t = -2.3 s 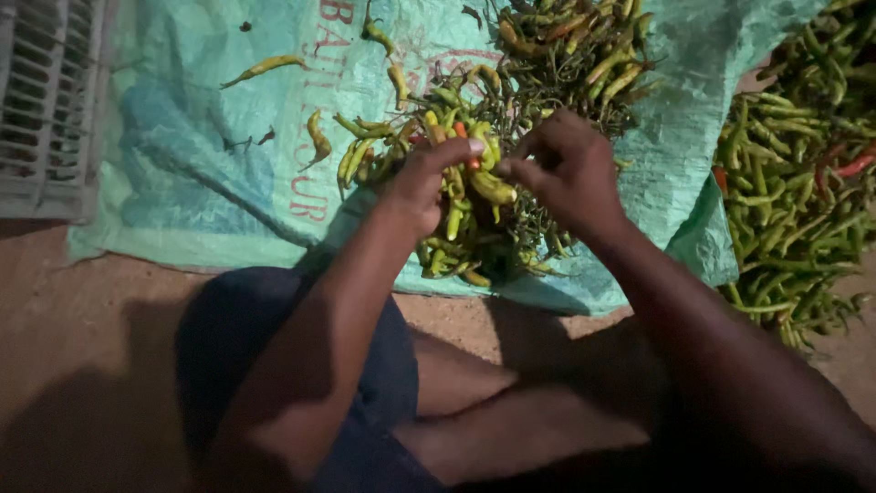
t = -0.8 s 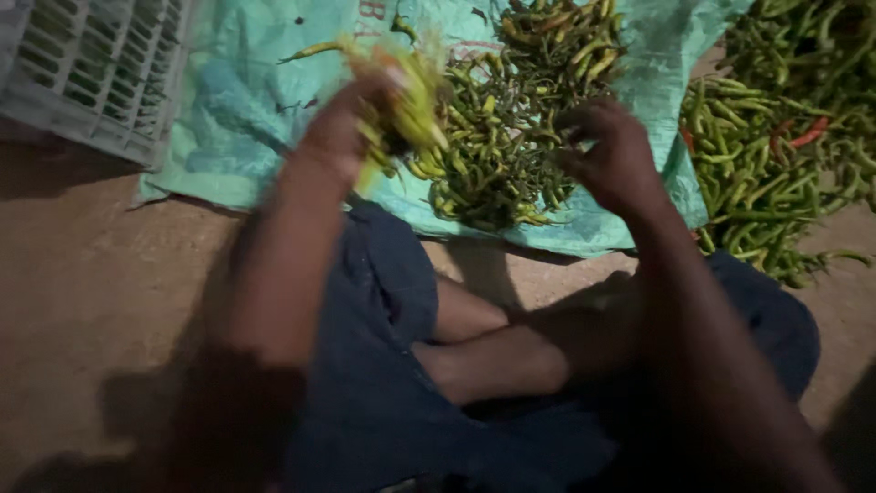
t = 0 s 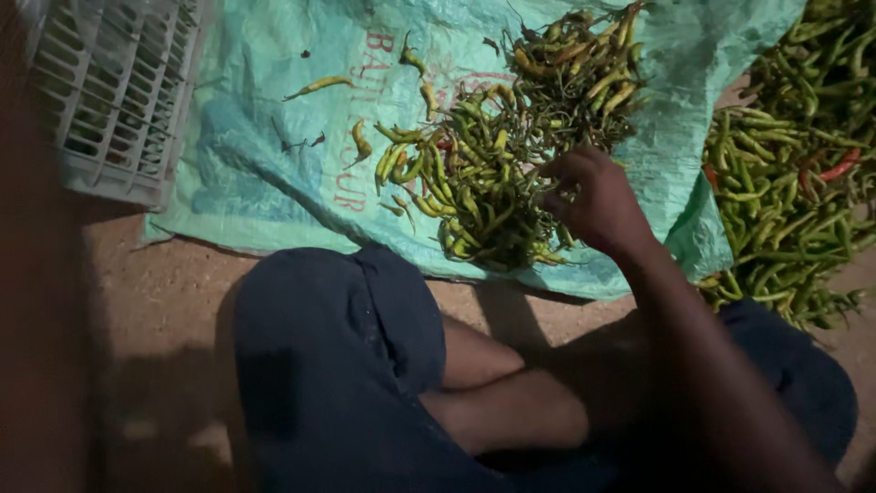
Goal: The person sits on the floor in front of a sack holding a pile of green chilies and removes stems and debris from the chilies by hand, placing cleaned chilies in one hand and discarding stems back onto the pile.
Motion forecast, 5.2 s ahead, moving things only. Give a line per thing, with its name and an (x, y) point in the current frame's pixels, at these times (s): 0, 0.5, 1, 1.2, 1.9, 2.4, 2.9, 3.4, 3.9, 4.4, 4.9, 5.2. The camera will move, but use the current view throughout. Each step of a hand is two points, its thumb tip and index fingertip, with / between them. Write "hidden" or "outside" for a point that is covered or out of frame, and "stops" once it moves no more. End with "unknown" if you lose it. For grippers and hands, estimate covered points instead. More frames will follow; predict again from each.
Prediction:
curved yellow-green chili: (361, 142) (361, 142) (373, 132) (378, 128) (395, 114) stops
bunch of green chilies: hidden hidden hidden hidden (427, 143) (433, 118) (427, 152) (450, 182) (424, 150) (443, 159) (472, 159) (481, 149)
slender green chili: hidden hidden hidden hidden hidden hidden hidden hidden hidden (567, 155) (535, 173) (522, 176)
left hand: (179, 3)/outside (332, 79)/(329, 60) (409, 144)/(399, 134) (407, 158)/(400, 145) (431, 149)/(432, 132) (445, 140)/(427, 131) (439, 164)/(426, 153) (451, 197)/(440, 183) (431, 170)/(415, 150) (461, 179)/(440, 174) (494, 152)/(498, 161) (512, 151)/(502, 154)
right hand: (542, 201)/(542, 175) (536, 213)/(540, 190) (530, 216)/(537, 192) (530, 218)/(534, 195) (525, 222)/(528, 199) (525, 222)/(527, 200) (532, 210)/(541, 191) (534, 208)/(545, 187) (524, 240)/(532, 210) (552, 165)/(557, 161) (552, 151)/(545, 155) (550, 150)/(542, 148)

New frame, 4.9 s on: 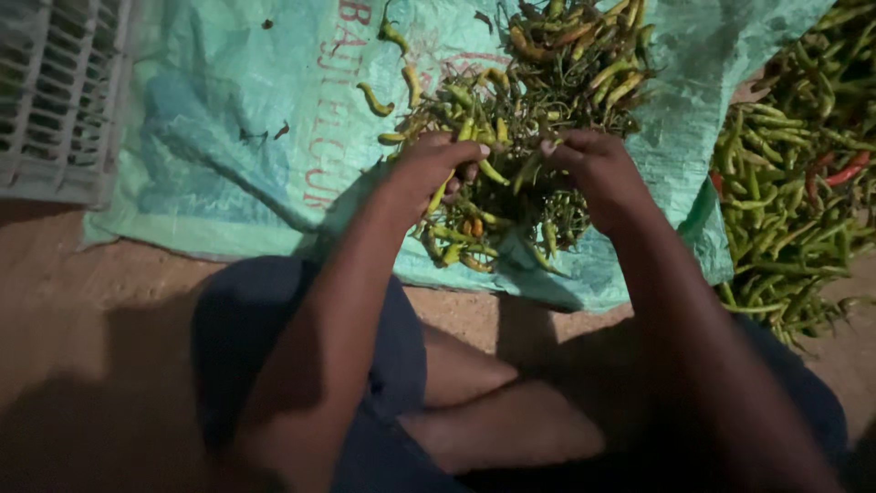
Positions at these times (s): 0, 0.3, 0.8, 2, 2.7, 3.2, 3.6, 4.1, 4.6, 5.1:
bunch of green chilies: (458, 153) (469, 143) (488, 151) (480, 157) (479, 161) (473, 159) (479, 148) (497, 164) stops
slender green chili: (527, 170) (513, 175) (513, 162) (519, 165) (509, 176) (505, 173) hidden hidden hidden hidden
left hand: (483, 147)/(487, 155) (503, 148)/(492, 147) (525, 174)/(510, 163) (508, 179)/(489, 180) (506, 196)/(501, 181) (502, 192)/(493, 174) (509, 176)/(495, 152) (528, 181)/(517, 164) (516, 182)/(514, 177) (505, 180)/(508, 186)
right hand: (547, 148)/(538, 150) (545, 149)/(536, 144) (551, 151)/(550, 154) (535, 170)/(532, 163) (549, 144)/(549, 157) (533, 169)/(527, 168) (559, 133)/(551, 146) (532, 154)/(526, 167) (524, 172)/(526, 168) (524, 163)/(531, 162)

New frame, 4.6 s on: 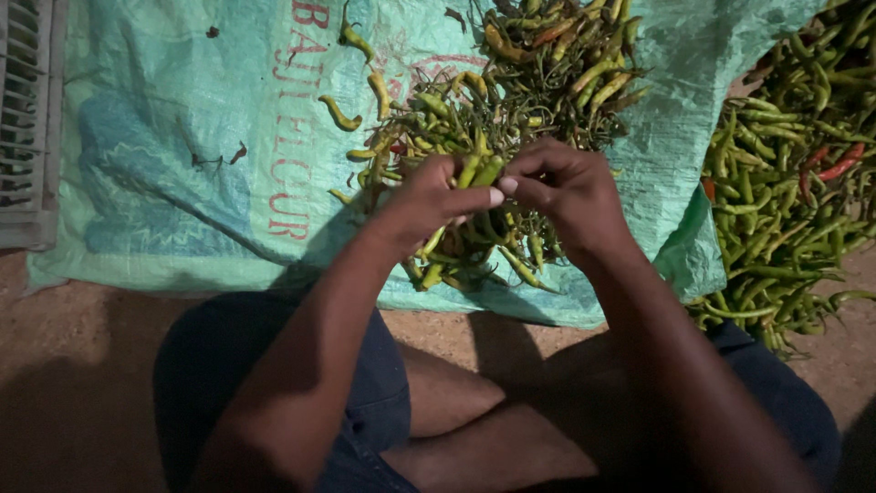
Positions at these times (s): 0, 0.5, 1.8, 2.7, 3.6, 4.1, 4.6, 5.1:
bunch of green chilies: (475, 175) (476, 174) (477, 191) (452, 159) (435, 173) (461, 189) (447, 172) (461, 170)
left hand: (498, 198)/(496, 190) (487, 191)/(491, 196) (501, 210)/(493, 207) (471, 152)/(475, 152) (431, 132)/(445, 138) (468, 152)/(507, 157) (453, 145)/(470, 124) (365, 113)/(487, 102)
right hand: (506, 187)/(507, 183) (505, 180)/(513, 181) (536, 151)/(548, 168) (493, 191)/(493, 198) (475, 190)/(483, 192) (492, 188)/(494, 187) (503, 165)/(516, 159) (484, 189)/(499, 167)

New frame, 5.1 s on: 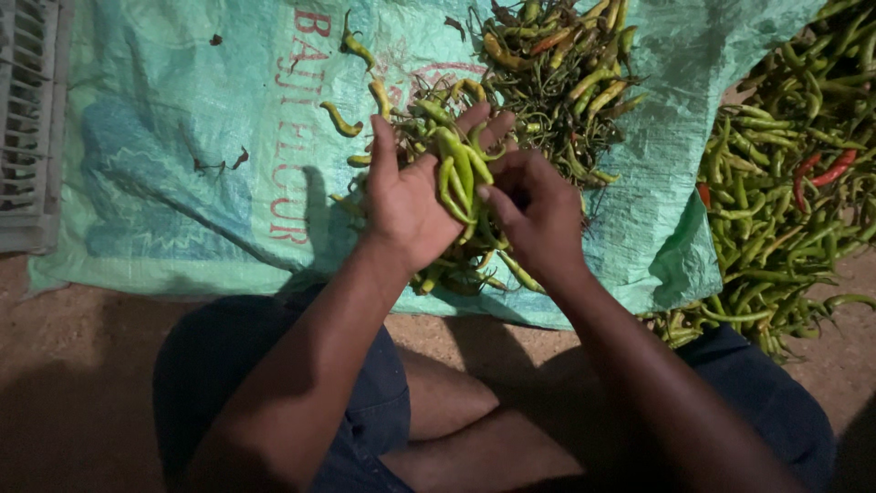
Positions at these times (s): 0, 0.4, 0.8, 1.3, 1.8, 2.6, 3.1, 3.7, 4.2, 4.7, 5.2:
bunch of green chilies: (460, 175) (461, 182) (466, 199) (448, 182) (462, 207) (430, 159) (454, 168) (459, 170) (471, 182) (470, 179) (446, 157)
left hand: (366, 119)/(486, 108) (360, 119)/(493, 110) (477, 160)/(511, 136) (456, 156)/(480, 148) (493, 192)/(485, 208) (447, 164)/(424, 147) (479, 179)/(474, 166) (486, 184)/(480, 164) (471, 199)/(480, 165) (491, 190)/(491, 160) (471, 159)/(476, 146)
right hand: (483, 194)/(498, 172) (533, 160)/(526, 169) (488, 189)/(497, 186) (510, 190)/(507, 186) (519, 175)/(526, 180) (456, 238)/(465, 215) (493, 195)/(495, 192) (493, 188)/(499, 177) (516, 183)/(516, 181) (525, 176)/(518, 182) (543, 158)/(550, 176)

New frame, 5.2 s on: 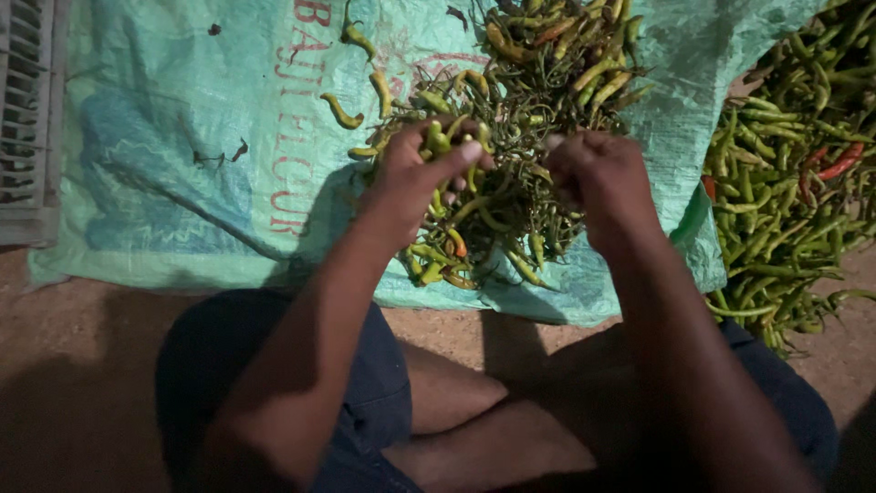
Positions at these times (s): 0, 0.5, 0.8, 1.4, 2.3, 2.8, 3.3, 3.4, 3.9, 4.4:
bunch of green chilies: (449, 149) (427, 155) (455, 169) (461, 194) (435, 161) (449, 161) (462, 166) (462, 161) (417, 158) (412, 153)
small green chili: hidden hidden hidden hidden (493, 188) (482, 164) (488, 199) (492, 206) hidden hidden
left hand: (474, 152)/(479, 139) (459, 143)/(453, 143) (487, 185)/(487, 173) (491, 194)/(487, 195) (466, 163)/(463, 154) (482, 175)/(486, 147) (494, 182)/(488, 167) (488, 181)/(488, 168) (431, 118)/(432, 134) (418, 114)/(431, 105)
right hand: (547, 151)/(554, 169) (504, 272)/(516, 258) (508, 220)/(520, 219) (516, 171)/(528, 180) (501, 219)/(507, 215) (492, 204)/(498, 214) (520, 185)/(524, 191) (536, 170)/(542, 170) (552, 154)/(557, 128) (479, 213)/(462, 190)

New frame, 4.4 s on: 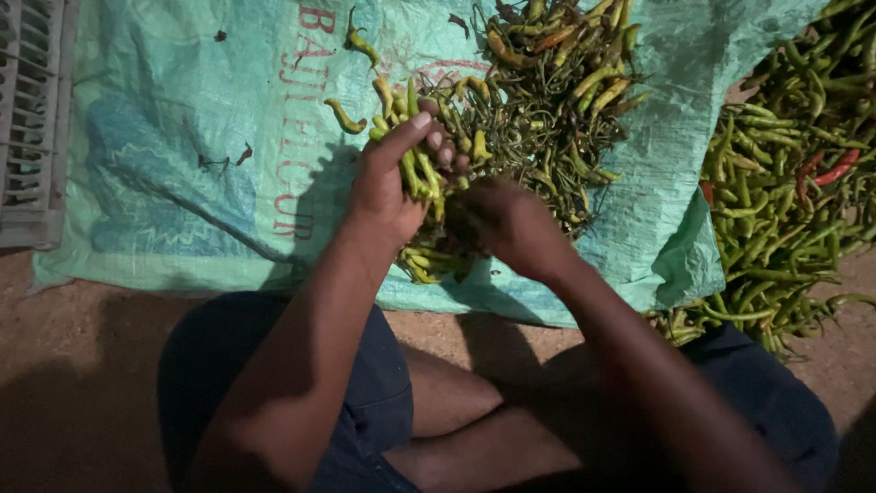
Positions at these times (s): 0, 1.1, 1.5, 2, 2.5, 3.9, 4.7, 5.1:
bunch of green chilies: (415, 157) (442, 158) (442, 156) (412, 151) (430, 157) (439, 144) (413, 136) (424, 156)
pale blemished chili: hidden (488, 196) (485, 184) (444, 148) (460, 174) (492, 178) (599, 65) hidden
left hand: (421, 119)/(433, 110) (481, 166)/(470, 157) (479, 165)/(464, 155) (435, 125)/(428, 124) (454, 148)/(444, 135) (474, 161)/(474, 136) (444, 121)/(441, 111) (428, 119)/(448, 112)
right hand: (480, 217)/(464, 194) (500, 182)/(489, 191) (506, 173)/(504, 188) (466, 220)/(466, 163) (503, 183)/(515, 170) (502, 186)/(505, 178) (602, 132)/(632, 96) (503, 201)/(516, 193)

